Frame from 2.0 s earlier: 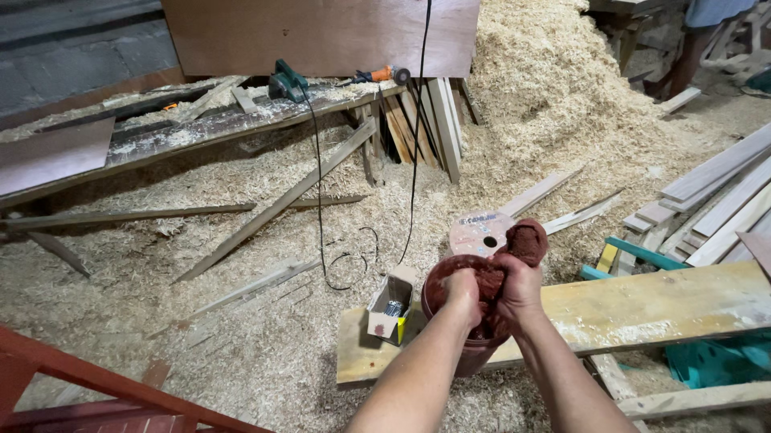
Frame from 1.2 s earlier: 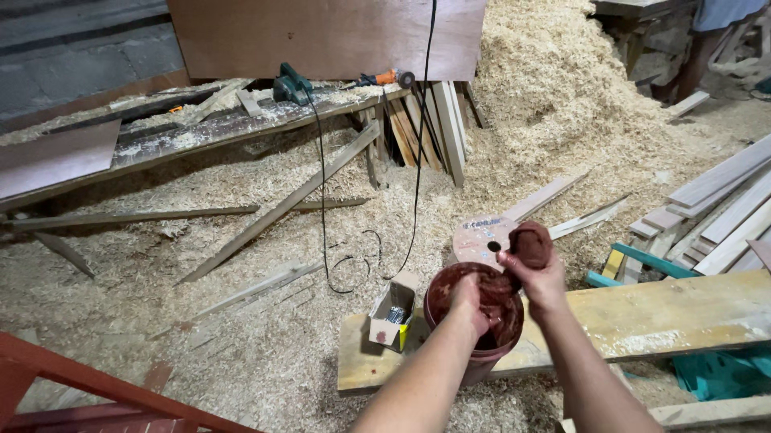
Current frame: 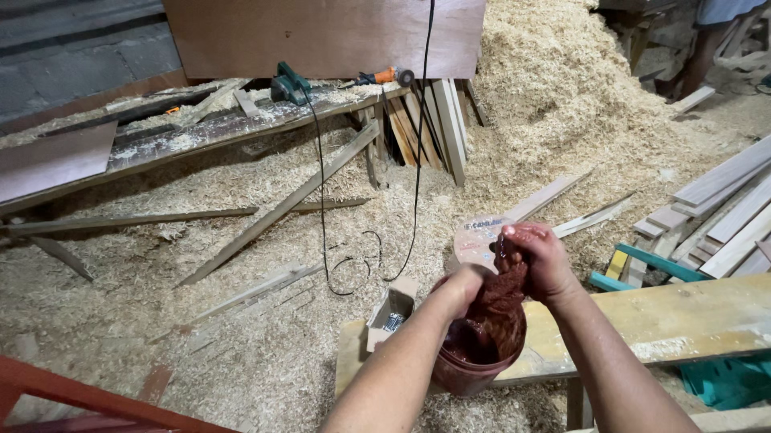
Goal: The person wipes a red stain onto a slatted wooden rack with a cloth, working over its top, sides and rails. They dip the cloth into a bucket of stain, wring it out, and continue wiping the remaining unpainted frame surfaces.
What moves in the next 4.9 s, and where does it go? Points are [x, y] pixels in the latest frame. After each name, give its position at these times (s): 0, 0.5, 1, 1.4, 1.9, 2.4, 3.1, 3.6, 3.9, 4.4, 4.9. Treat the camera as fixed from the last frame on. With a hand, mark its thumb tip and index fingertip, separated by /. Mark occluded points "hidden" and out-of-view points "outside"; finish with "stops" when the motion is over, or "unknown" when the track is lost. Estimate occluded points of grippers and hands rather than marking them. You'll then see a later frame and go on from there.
red-stained cloth: [504, 286] [504, 302] [513, 292] [479, 244] [241, 338] outside hidden hidden hidden hidden hidden
left hand: [492, 273]/[506, 282] [485, 293]/[490, 296] [487, 313]/[486, 309] [470, 283]/[466, 253] [281, 363]/[274, 329] outside unknown
right hand: [515, 231]/[509, 234] [502, 257]/[509, 278] [539, 254]/[544, 238] [488, 217]/[498, 191] [219, 308]/[214, 273] outside unknown

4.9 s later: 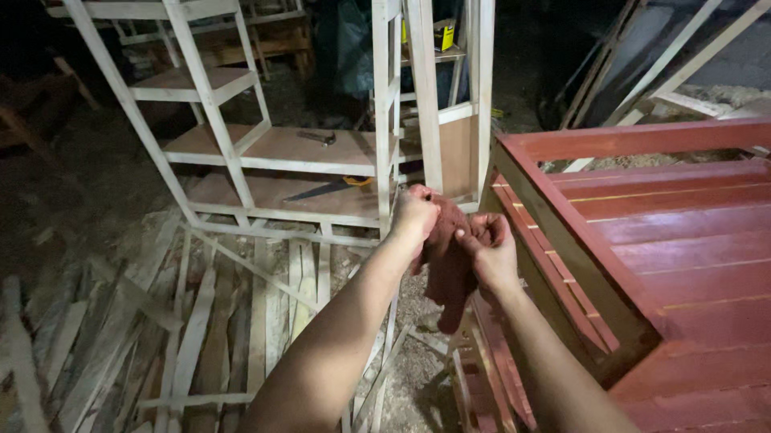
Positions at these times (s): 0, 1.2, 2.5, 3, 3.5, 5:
red-stained cloth: [447, 256] [437, 231] [467, 257] [484, 224] [514, 207] [692, 113]
red slatted wooden rack: [651, 277] [651, 277] [651, 277] [651, 277] [651, 277] outside
left hand: [435, 209]/[439, 196] [426, 170]/[435, 163] [492, 225]/[493, 235] [497, 197]/[520, 223] [531, 208]/[531, 198] [760, 123]/[747, 74]
right hand: [459, 231]/[474, 223] [469, 239]/[481, 226] [484, 219]/[491, 223] [463, 220]/[478, 220] [586, 280]/[578, 281] [768, 224]/outside

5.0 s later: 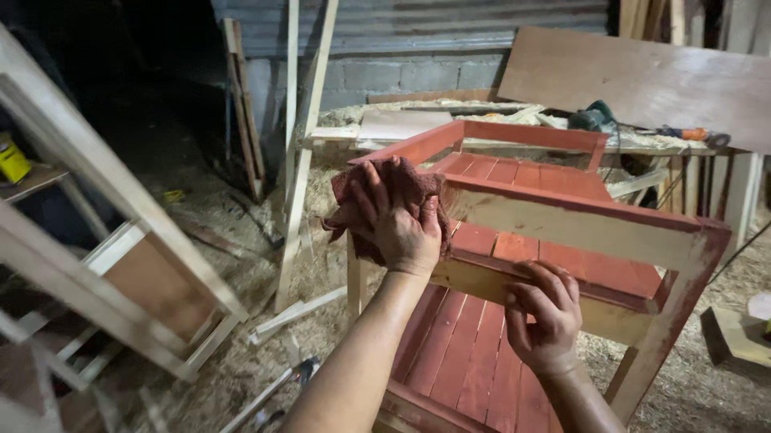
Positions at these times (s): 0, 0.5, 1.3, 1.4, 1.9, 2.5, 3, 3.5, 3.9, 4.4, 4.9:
red-stained cloth: [383, 204] [386, 206] [373, 182] [385, 164] [481, 168] [459, 145] [514, 161] [443, 145] [566, 182] [517, 163] [659, 196]
red slatted wooden rack: [518, 271] [508, 249] [514, 249] [516, 245] [520, 237] [519, 239] [515, 243] [517, 246] [554, 265] [528, 249] [530, 235]
left hand: [435, 195]/[399, 157] [398, 226]/[396, 190] [388, 176]/[370, 154] [414, 164]/[393, 133] [493, 190]/[522, 168] [471, 162]/[483, 128] [511, 184]/[550, 155] [462, 164]/[462, 131] [570, 202]/[613, 184] [514, 181]/[560, 153] [707, 195]/[742, 190]
right hand: [516, 292]/[512, 280] [534, 247]/[531, 230] [550, 238]/[549, 226] [551, 236]/[552, 222] [551, 230]/[550, 221] [580, 230]/[577, 223] [577, 239]/[576, 225] [627, 259]/[654, 247] [687, 289]/[725, 273] [645, 263]/[667, 253] [648, 247]/[686, 242]

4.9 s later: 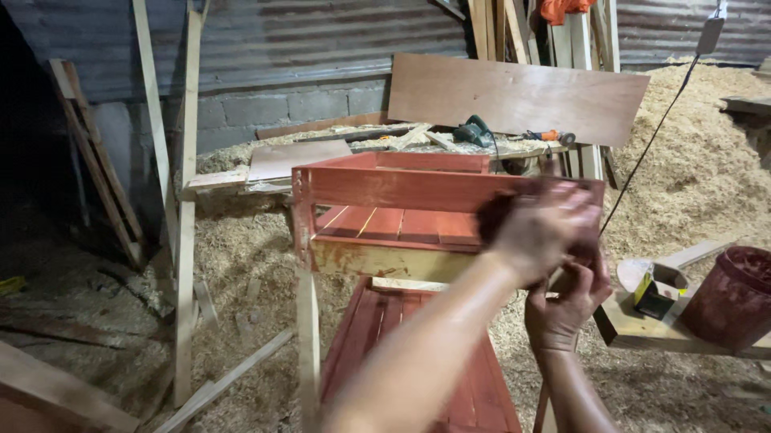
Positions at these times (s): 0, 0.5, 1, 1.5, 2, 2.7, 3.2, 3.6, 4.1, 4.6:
red-stained cloth: [536, 219] [437, 190] [404, 181] [596, 209] [397, 174] [308, 286] [325, 241] [411, 249] [413, 252] [455, 245]
red slatted wooden rack: [428, 277] [449, 272] [448, 263] [444, 272] [449, 275] [444, 276] [444, 274] [453, 271] stops
left hand: [576, 214]/[602, 205] [437, 211]/[473, 180] [413, 197]/[433, 153] [636, 221]/[650, 216] [393, 197]/[412, 157] [307, 266]/[292, 241] [343, 251]/[325, 222] [412, 242]/[411, 226] [414, 264]/[430, 240] [462, 257]/[479, 227]
right hand: [538, 269]/[568, 258] [549, 258]/[562, 245] [540, 275]/[560, 242] [537, 290]/[556, 263] [524, 280]/[540, 252] [509, 279]/[539, 244] [507, 278]/[542, 243] [537, 263]/[544, 241] [555, 257]/[542, 240] [575, 252]/[561, 229]

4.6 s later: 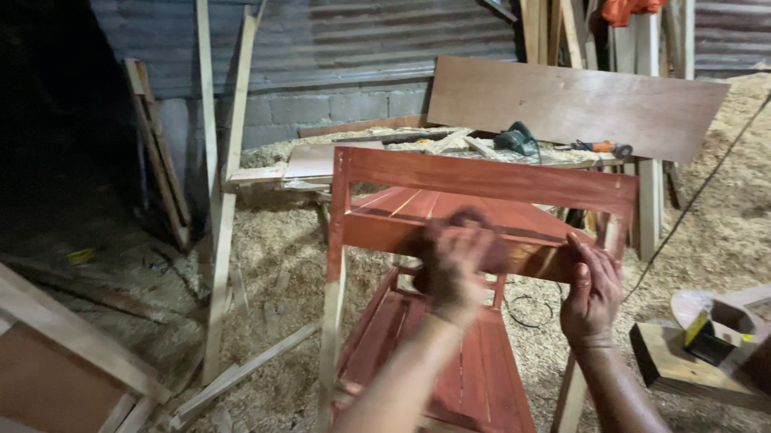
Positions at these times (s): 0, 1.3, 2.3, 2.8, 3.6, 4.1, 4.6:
red-stained cloth: [464, 248] [434, 245] [528, 246] [565, 248] [575, 248] [584, 266] [556, 256]
left hand: [470, 260]/[488, 232] [438, 266]/[457, 231] [536, 255]/[541, 223] [567, 240]/[585, 222] [571, 237]/[585, 214] [584, 272]/[570, 240] [556, 252]/[570, 218]
right hand: [583, 263]/[572, 239] [539, 318]/[640, 307] [547, 314]/[607, 294] [554, 314]/[603, 297] [554, 316]/[592, 298] [559, 327]/[597, 303] [549, 313]/[593, 300]

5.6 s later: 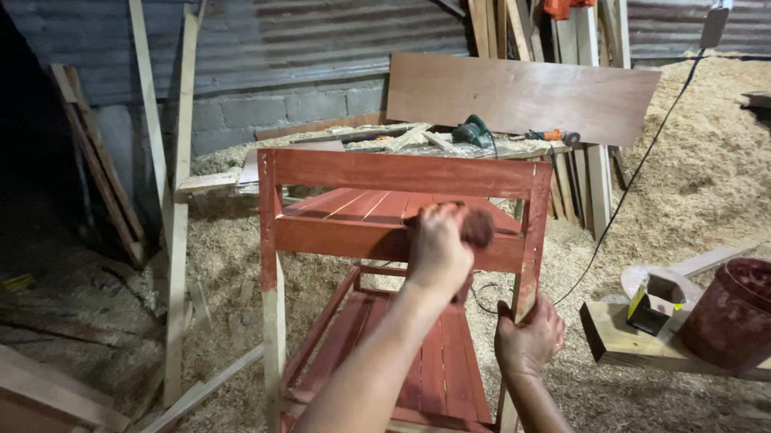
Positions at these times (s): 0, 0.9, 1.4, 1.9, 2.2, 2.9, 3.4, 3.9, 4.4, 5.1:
red-stained cloth: [460, 235] [492, 249] [525, 252] [384, 242] [274, 255] [333, 226] [309, 248] [303, 326] [314, 298] [318, 277]
red slatted wooden rack: [398, 279] [397, 282] [406, 278] [423, 272] [426, 273] [436, 277] stops
left hand: [466, 237]/[472, 211] [506, 255]/[504, 241] [539, 280]/[548, 253] [411, 272]/[410, 249] [279, 232]/[273, 225] [342, 214]/[334, 190] [336, 260]/[329, 227] [320, 331]/[306, 312] [319, 321]/[332, 275] [330, 289]/[331, 265]
right hand: [497, 306]/[533, 294] [504, 316]/[534, 298] [511, 302]/[542, 290] [522, 308]/[556, 288] [529, 301]/[558, 290] [537, 307]/[568, 302] [538, 301]/[572, 300] [541, 299]/[574, 296] [543, 300]/[573, 296] [539, 308]/[569, 306]

